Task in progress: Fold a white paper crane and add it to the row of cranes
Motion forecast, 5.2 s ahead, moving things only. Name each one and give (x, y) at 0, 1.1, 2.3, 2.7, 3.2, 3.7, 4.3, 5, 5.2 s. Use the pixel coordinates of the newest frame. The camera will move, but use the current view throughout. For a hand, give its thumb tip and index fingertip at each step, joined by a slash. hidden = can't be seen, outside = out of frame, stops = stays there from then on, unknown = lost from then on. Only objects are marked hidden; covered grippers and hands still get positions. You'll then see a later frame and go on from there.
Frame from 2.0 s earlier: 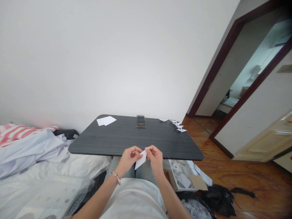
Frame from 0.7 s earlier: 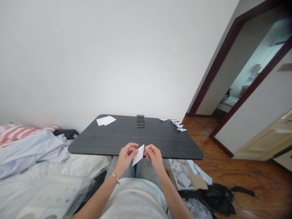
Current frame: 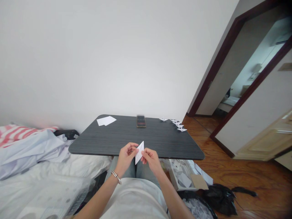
left hand: (139, 150)/(138, 146) (141, 152)/(138, 149) (141, 153)/(144, 150) (141, 152)/(143, 148) (140, 151)/(141, 151) (139, 150)/(141, 149) (139, 151)/(140, 149) (138, 148)/(137, 153) (140, 150)/(137, 154)
right hand: (142, 151)/(143, 158) (142, 151)/(142, 153) (143, 150)/(145, 149) (144, 150)/(144, 149) stops

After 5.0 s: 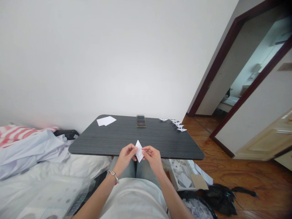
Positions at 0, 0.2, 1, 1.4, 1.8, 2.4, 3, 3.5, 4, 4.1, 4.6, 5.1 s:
left hand: (138, 148)/(137, 153) (139, 150)/(137, 154) (138, 150)/(140, 149) (138, 150)/(140, 149) (138, 150)/(140, 149) (138, 150)/(140, 149) (139, 151)/(141, 149) (138, 150)/(140, 143) (142, 158)/(141, 145) (142, 158)/(142, 145) (141, 156)/(142, 146) (139, 153)/(142, 145)

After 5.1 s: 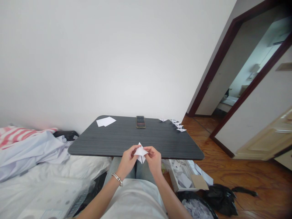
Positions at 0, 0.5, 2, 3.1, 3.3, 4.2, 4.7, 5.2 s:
left hand: (139, 154)/(142, 146) (138, 153)/(140, 147) (136, 150)/(136, 146) (140, 152)/(140, 141) (139, 152)/(140, 141) (137, 150)/(140, 144) stops

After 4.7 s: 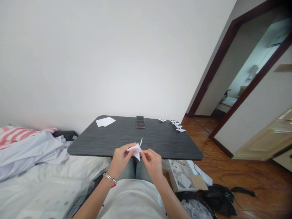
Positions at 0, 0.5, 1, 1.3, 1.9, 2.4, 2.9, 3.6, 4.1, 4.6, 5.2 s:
left hand: (135, 149)/(137, 144) (133, 150)/(136, 147) (134, 150)/(136, 149) (133, 150)/(136, 148) (133, 152)/(137, 147) (137, 151)/(139, 150) (140, 154)/(141, 148) (140, 154)/(141, 147) (137, 149)/(139, 146) stops

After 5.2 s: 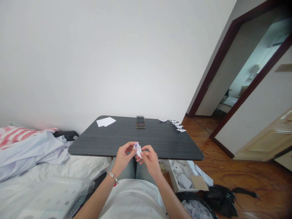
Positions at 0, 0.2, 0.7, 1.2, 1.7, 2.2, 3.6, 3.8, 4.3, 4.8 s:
white partly folded origami paper: (138, 150) (138, 150) (138, 153) (140, 156) (142, 152) stops
left hand: (137, 149)/(139, 144) (137, 150)/(139, 144) (137, 154)/(141, 145) (137, 158)/(143, 147) (140, 157)/(143, 145) (139, 153)/(142, 147) (139, 153)/(142, 148) (139, 153)/(142, 148) (139, 153)/(142, 149) (137, 151)/(140, 147)
right hand: (141, 152)/(143, 150) (141, 152)/(143, 149) (143, 153)/(140, 150) (145, 153)/(142, 155) (149, 152)/(147, 153) (146, 153)/(145, 151) (148, 156)/(144, 155) (148, 156)/(144, 154) (147, 156)/(144, 155) (143, 156)/(143, 151)

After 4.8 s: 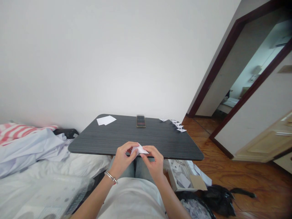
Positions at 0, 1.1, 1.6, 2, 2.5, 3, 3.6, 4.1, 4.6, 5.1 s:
left hand: (137, 150)/(140, 146) (138, 152)/(139, 150) (138, 151)/(138, 150) (138, 152)/(139, 149) (138, 151)/(139, 149) (138, 154)/(141, 151) (139, 152)/(141, 153) (140, 151)/(139, 156) (139, 149)/(137, 146) (140, 151)/(138, 147)
right hand: (142, 155)/(143, 150) (143, 155)/(140, 156) (144, 154)/(140, 152) (143, 152)/(142, 150) (143, 152)/(142, 151) (144, 154)/(142, 154) (144, 152)/(144, 153) (142, 152)/(143, 154) (143, 151)/(144, 148) (143, 150)/(142, 149)

